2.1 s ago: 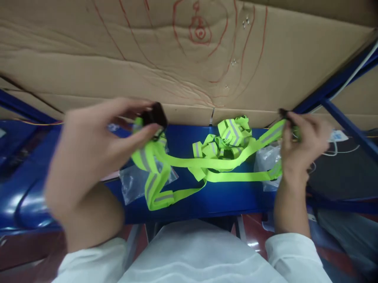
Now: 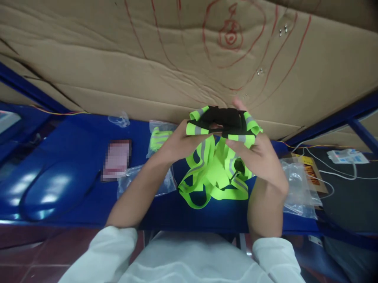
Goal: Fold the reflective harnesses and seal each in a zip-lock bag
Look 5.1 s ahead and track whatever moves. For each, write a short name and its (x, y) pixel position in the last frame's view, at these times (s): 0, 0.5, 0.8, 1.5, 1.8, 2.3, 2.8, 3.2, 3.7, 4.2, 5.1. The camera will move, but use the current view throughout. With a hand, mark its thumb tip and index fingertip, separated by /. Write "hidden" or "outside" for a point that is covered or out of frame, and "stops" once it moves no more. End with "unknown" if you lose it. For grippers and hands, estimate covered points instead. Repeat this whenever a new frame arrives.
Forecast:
neon green reflective harness: (216, 153) (216, 166) (214, 167) (234, 168) (223, 162) (228, 159) (225, 159) (213, 164) (222, 152) (218, 148) (212, 160)
left hand: (221, 132)/(222, 125) (228, 156)/(230, 143) (232, 163)/(236, 150) (242, 181)/(248, 185) (236, 168)/(242, 167) (239, 178)/(244, 174) (237, 171)/(238, 176) (233, 158)/(231, 159) (231, 170)/(234, 164) (220, 165)/(223, 160) (223, 163)/(223, 159)
right hand: (227, 141)/(218, 133) (229, 150)/(236, 108) (230, 134)/(228, 137) (254, 134)/(247, 126) (242, 144)/(226, 145) (238, 133)/(236, 127) (235, 133)/(229, 129) (217, 146)/(214, 131) (229, 136)/(230, 143) (223, 134)/(225, 138) (211, 149)/(214, 125)

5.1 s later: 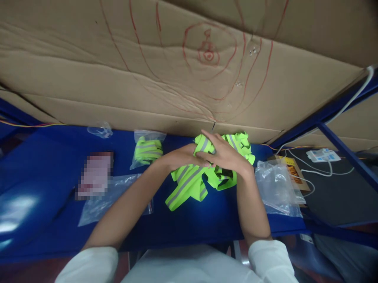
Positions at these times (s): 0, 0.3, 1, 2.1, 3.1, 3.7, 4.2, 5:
neon green reflective harness: (200, 167) (203, 168) (212, 151) (207, 155) (207, 138) (214, 127) (199, 135) (198, 133)
left hand: (210, 169)/(210, 164) (210, 170)/(215, 162) (214, 169)/(216, 168) (213, 163)/(217, 161) (206, 157)/(197, 119) (204, 135)/(200, 116) (199, 133)/(192, 120) (198, 131)/(193, 123)
right hand: (198, 156)/(200, 131) (200, 154)/(198, 136) (215, 139)/(209, 136) (202, 145)/(205, 131) (209, 132)/(205, 131) (220, 120)/(216, 117) (202, 130)/(202, 125) (201, 130)/(212, 118)

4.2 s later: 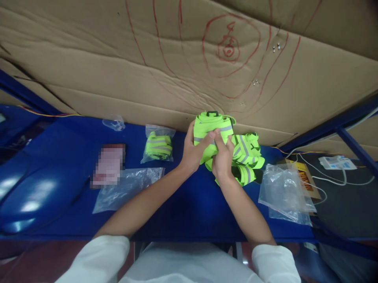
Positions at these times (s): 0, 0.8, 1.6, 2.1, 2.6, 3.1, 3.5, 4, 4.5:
neon green reflective harness: (211, 134) (211, 131) (214, 161) (216, 176) (215, 180) (218, 192) (218, 196) (216, 190) (213, 189)
clear zip-lock bag: (127, 188) (127, 188) (127, 188) (150, 186) (181, 173) (184, 176) (182, 180) (179, 172) (179, 173)
left hand: (213, 132)/(205, 118) (213, 130)/(207, 121) (203, 185)/(201, 145) (171, 203)/(174, 168) (201, 191)/(204, 160) (203, 205)/(209, 165) (203, 212)/(213, 177) (199, 200)/(209, 172) (197, 198)/(206, 169)
right hand: (216, 128)/(215, 123) (215, 128)/(226, 117) unknown

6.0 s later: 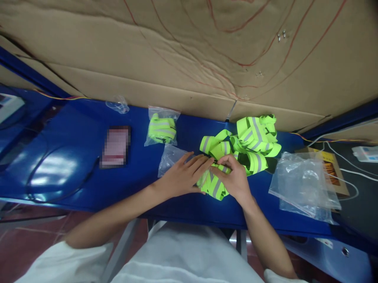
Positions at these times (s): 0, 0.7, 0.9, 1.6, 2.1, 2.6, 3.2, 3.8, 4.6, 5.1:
neon green reflective harness: (213, 182) (213, 180) (212, 177) (209, 181) (207, 183) (206, 187) (209, 193) (203, 188) (194, 192) (197, 194)
clear zip-lock bag: (179, 167) (178, 167) (179, 170) (177, 173) (177, 176) (174, 178) (179, 182) (185, 183) (182, 186) (190, 189)
left hand: (205, 191)/(212, 161) (205, 193)/(212, 159) (207, 190)/(209, 158) (206, 195)/(207, 161) (204, 194)/(205, 168) (203, 195)/(210, 166) (206, 204)/(220, 170) (205, 186)/(224, 178) (203, 197)/(222, 181) (201, 204)/(212, 172)
right hand: (211, 167)/(219, 166) (209, 168)/(217, 166) (208, 165)/(215, 164) (204, 177)/(210, 164) (206, 182)/(207, 170) (204, 184)/(210, 171) (206, 188)/(212, 177) (208, 186)/(206, 181) (207, 208)/(204, 196) (200, 231)/(195, 207)

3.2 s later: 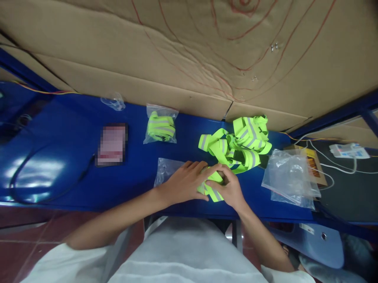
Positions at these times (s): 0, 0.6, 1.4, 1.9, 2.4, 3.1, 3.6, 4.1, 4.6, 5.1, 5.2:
neon green reflective harness: (210, 186) (204, 181) (196, 185) (200, 186) (199, 198) (206, 200) (202, 181) (210, 175) (202, 187) (206, 174) (201, 174)
clear zip-lock bag: (180, 177) (186, 177) (184, 180) (193, 182) (198, 196) (206, 197) (203, 179) (212, 172) (203, 182) (208, 169) (203, 169)
left hand: (206, 196)/(220, 164) (205, 180)/(223, 171) (203, 190)/(222, 174) (203, 196)/(214, 165) (207, 238)/(223, 168) (192, 194)/(194, 188) (207, 178)/(207, 152) (218, 171)/(213, 146) (217, 166)/(217, 160) (210, 161)/(214, 154) (209, 160)/(211, 153)
right hand: (207, 181)/(212, 171) (208, 179)/(206, 175) (208, 198)/(205, 188) (204, 218)/(199, 197) (205, 215)/(196, 201) (221, 210)/(221, 207) (222, 181)/(217, 170) (224, 174)/(215, 159) (217, 177)/(218, 186) (230, 168)/(226, 165) (220, 178)/(216, 164)

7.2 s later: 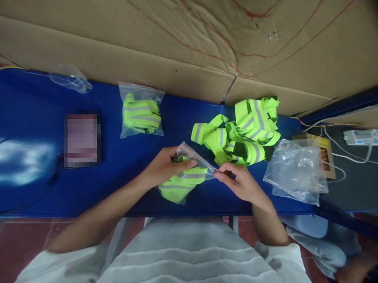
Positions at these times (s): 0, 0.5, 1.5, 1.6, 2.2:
neon green reflective harness: (181, 181) (183, 184) (186, 186) (184, 187) (184, 190)
clear zip-lock bag: (184, 174) (186, 176) (188, 179) (186, 180) (186, 182)
right hand: (214, 175)/(220, 181) (213, 176)/(215, 177) (208, 169)/(210, 170) (209, 169)/(211, 168) (202, 172)/(207, 173)

